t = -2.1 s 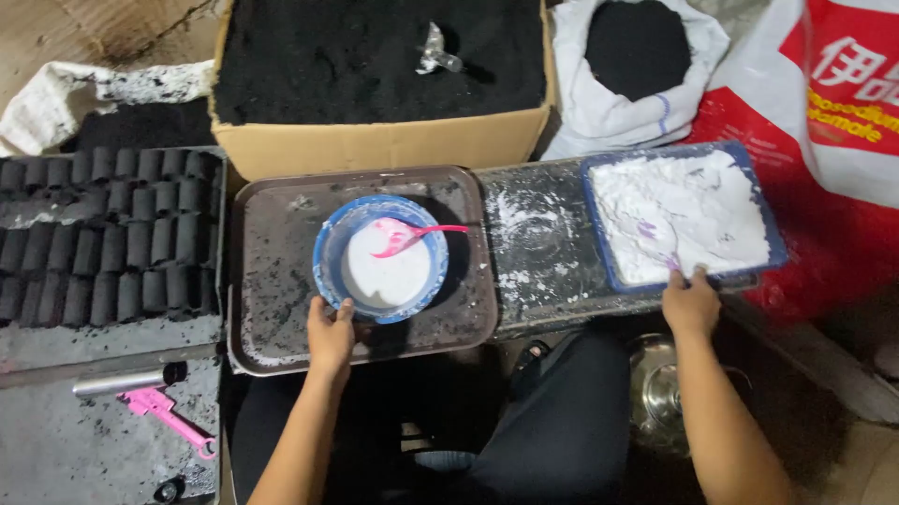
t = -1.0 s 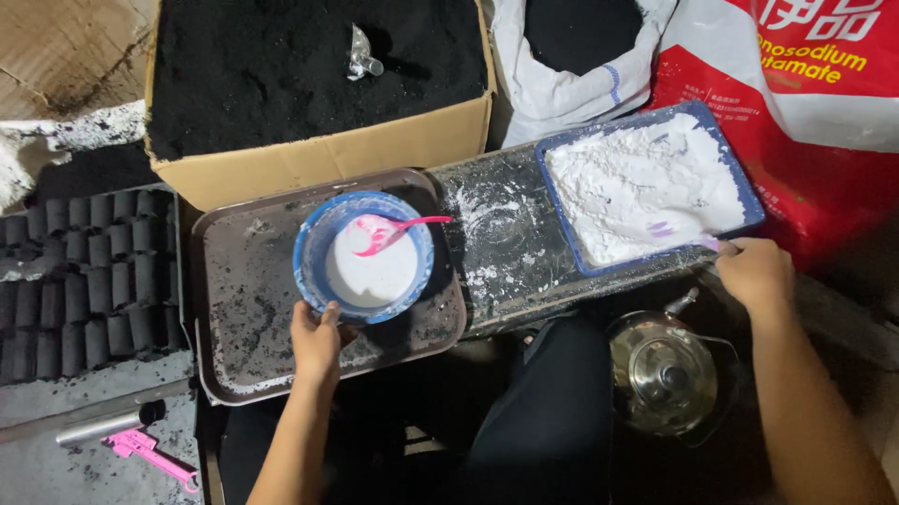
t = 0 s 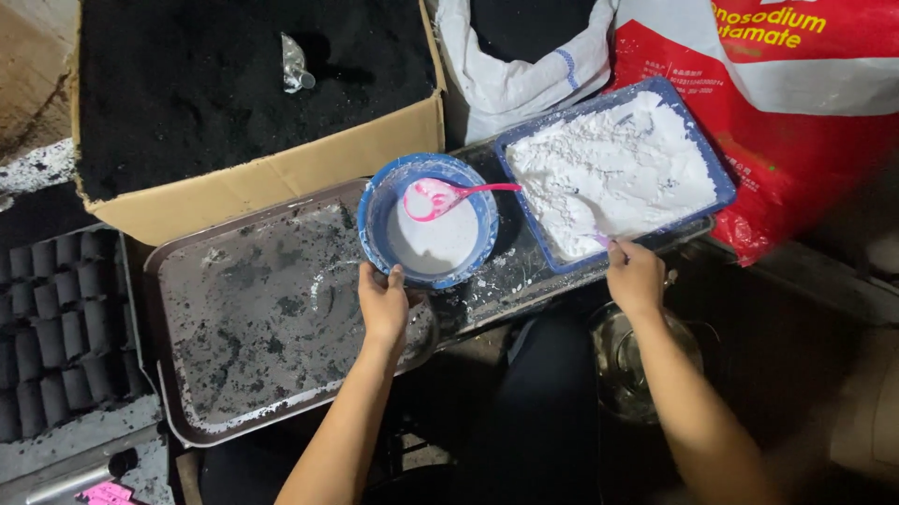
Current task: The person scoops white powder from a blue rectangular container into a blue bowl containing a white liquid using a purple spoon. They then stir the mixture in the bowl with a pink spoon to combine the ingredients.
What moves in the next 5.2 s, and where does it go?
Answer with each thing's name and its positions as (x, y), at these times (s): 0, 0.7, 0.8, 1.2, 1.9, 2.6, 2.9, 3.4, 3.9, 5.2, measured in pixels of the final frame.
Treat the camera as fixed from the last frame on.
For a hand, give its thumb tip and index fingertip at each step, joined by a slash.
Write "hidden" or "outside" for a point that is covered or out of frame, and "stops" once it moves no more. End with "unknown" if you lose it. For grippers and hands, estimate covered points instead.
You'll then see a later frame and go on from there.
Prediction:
round blue bowl: (428, 222) (430, 222) (431, 221) (436, 218) (436, 222) (430, 223) (426, 224) (422, 227) (401, 235) (413, 230)
purple plastic spoon: (591, 229) (601, 227) (605, 225) (603, 223) (513, 230) (470, 240) (464, 239) (495, 231) (608, 199) (451, 232)
pink plastic spoon: (451, 195) (452, 196) (452, 194) (458, 193) (457, 196) (455, 196) (450, 198) (435, 201) (423, 208) (443, 197)
left hand: (394, 266)/(389, 263) (396, 268)/(393, 266) (399, 266)/(395, 262) (404, 262)/(396, 258) (400, 269)/(393, 263) (394, 271)/(376, 267) (390, 273)/(375, 265) (383, 280)/(378, 275) (369, 283)/(358, 278) (374, 280)/(373, 273)
right hand: (613, 247)/(611, 246) (615, 241)/(617, 238) (621, 241)/(620, 236) (624, 238)/(624, 232) (546, 241)/(544, 233) (504, 252)/(504, 247) (506, 250)/(503, 247) (530, 242)/(530, 240) (629, 225)/(628, 217) (496, 244)/(489, 248)

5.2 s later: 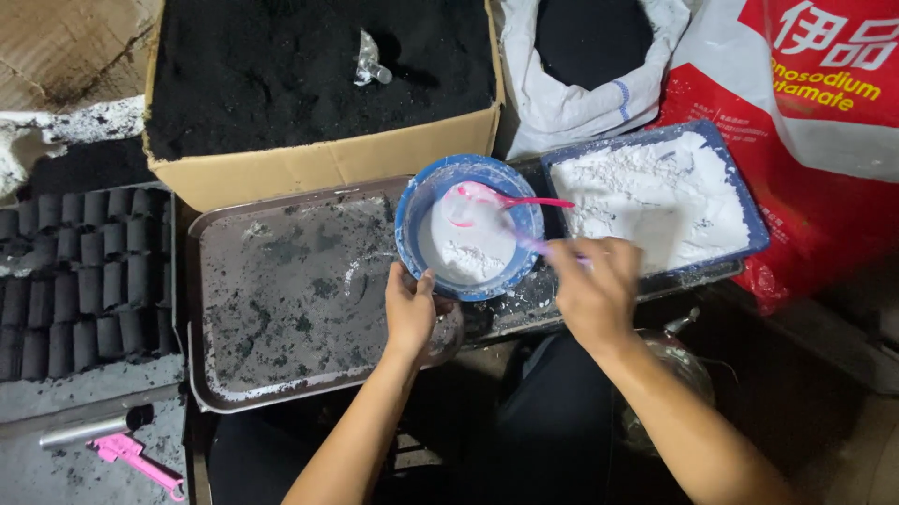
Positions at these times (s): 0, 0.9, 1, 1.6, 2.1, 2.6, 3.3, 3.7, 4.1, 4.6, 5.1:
round blue bowl: (469, 227) (464, 227) (460, 227) (427, 243) (397, 257) (358, 265) (335, 271) (333, 272) (330, 272) (335, 271) (341, 269)
purple plastic spoon: (508, 234) (557, 194) (596, 183) (624, 236) (624, 258) stops
pink plastic spoon: (499, 201) (481, 204) (485, 203) (452, 217) (417, 234) (375, 271) (342, 305) (360, 259) (361, 260) (351, 270) (367, 256)
left hand: (427, 270)/(422, 263) (423, 269)/(415, 262) (417, 268)/(412, 263) (388, 288)/(386, 281) (356, 306)/(355, 299) (321, 317)/(321, 307) (300, 326)/(301, 317) (297, 328)/(301, 319) (296, 328)/(296, 319) (299, 325)/(297, 314) (304, 326)/(303, 316)
right hand: (558, 250)/(551, 252) (598, 228)/(595, 221) (627, 221)/(623, 211) (612, 258)/(632, 239) (445, 227)/(457, 205) (397, 281)/(417, 280) (367, 313)/(386, 311) (382, 278)/(402, 280) (389, 281)/(407, 281) (375, 279)/(390, 285) (396, 275)/(412, 274)

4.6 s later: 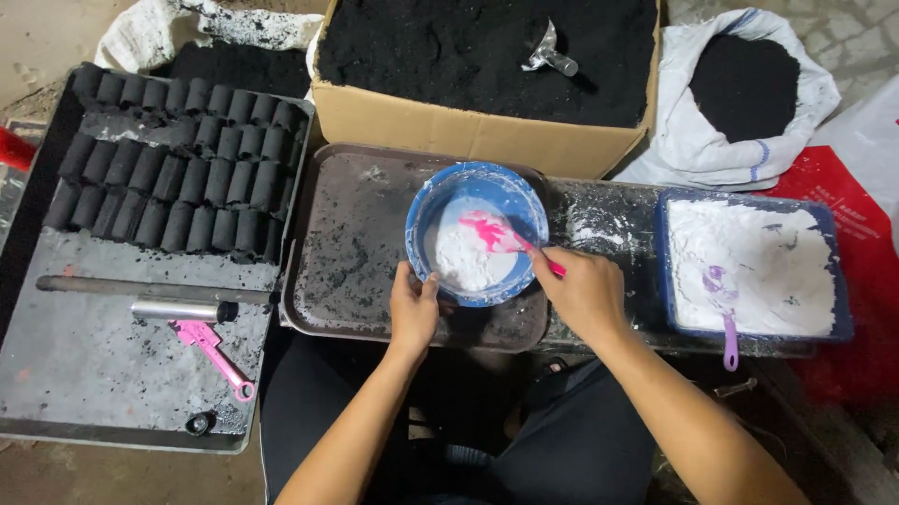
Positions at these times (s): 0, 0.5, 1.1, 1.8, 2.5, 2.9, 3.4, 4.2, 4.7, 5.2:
round blue bowl: (476, 234) (479, 234) (476, 237) (473, 248) stops
pink plastic spoon: (507, 238) (522, 231) (509, 238) (517, 264) (472, 272) (497, 259) (495, 275) (462, 272) (498, 240) (501, 270)
left hand: (432, 273)/(424, 263) (434, 276)/(426, 266) (432, 277)/(430, 269) (428, 285)/(420, 275) (430, 288)/(427, 281) (427, 291)/(422, 284) stops
right hand: (532, 253)/(537, 264) (547, 256)/(558, 260) (533, 256)/(536, 265) (534, 283)/(539, 277) (497, 289)/(494, 285) (528, 278)/(530, 272) (517, 292)/(520, 287) (478, 291)/(480, 297) (525, 261)/(528, 261) (517, 300)/(523, 293)

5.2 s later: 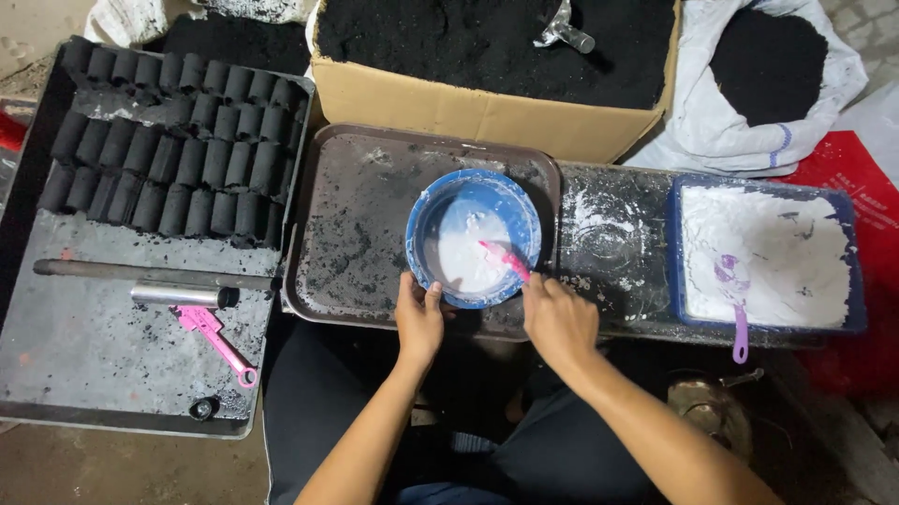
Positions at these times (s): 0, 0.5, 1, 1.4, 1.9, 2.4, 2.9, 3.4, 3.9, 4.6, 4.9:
pink plastic spoon: (508, 258) (478, 278) (508, 256) (478, 284) (510, 241) (500, 262) (479, 268) (508, 250) (463, 271) (511, 241) (493, 272)
right hand: (524, 290)/(530, 282) (497, 307)/(502, 295) (525, 287)/(532, 276) (496, 318)/(504, 303) (534, 267)/(540, 267) (520, 290)/(525, 281) (499, 300)/(504, 287) (529, 272)/(536, 273) (487, 294)/(484, 283) (533, 272)/(537, 261) (511, 301)/(518, 299)

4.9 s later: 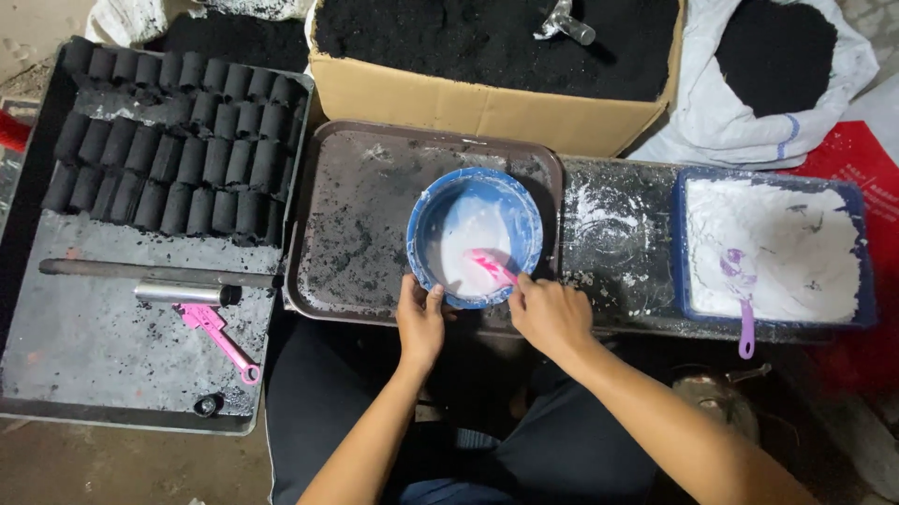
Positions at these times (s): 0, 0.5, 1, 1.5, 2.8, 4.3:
pink plastic spoon: (494, 268) (470, 258) (483, 236) (491, 234) (460, 262) (473, 233)
right hand: (513, 297)/(520, 295) (494, 275)/(493, 293) (517, 256)/(515, 252) (513, 250)/(517, 260) (476, 281)/(477, 283) (497, 252)/(502, 262)

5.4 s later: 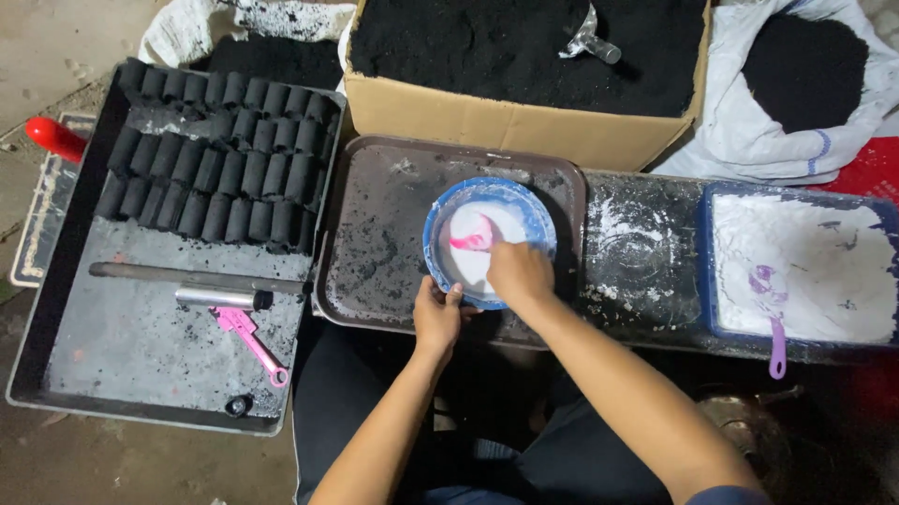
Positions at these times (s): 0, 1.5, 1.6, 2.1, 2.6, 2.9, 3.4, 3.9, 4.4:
pink plastic spoon: (476, 237) (514, 231) (494, 230) (516, 270) (475, 242) (501, 275) (478, 235) (513, 266) (512, 257)
left hand: (458, 284)/(451, 282) (462, 283)/(453, 283) (464, 282)/(453, 282) (462, 283)/(448, 282) (469, 281)/(452, 281) (466, 282)/(451, 284) (471, 282)/(455, 284) (468, 281)/(460, 288) (480, 288)/(460, 293)
right hand: (496, 261)/(497, 269) (539, 254)/(537, 265) (517, 251)/(515, 263) (543, 288)/(546, 299) (493, 266)/(490, 274) (527, 293)/(525, 302) (497, 258)/(496, 265) (539, 288)/(540, 297) (535, 295)/(533, 274)

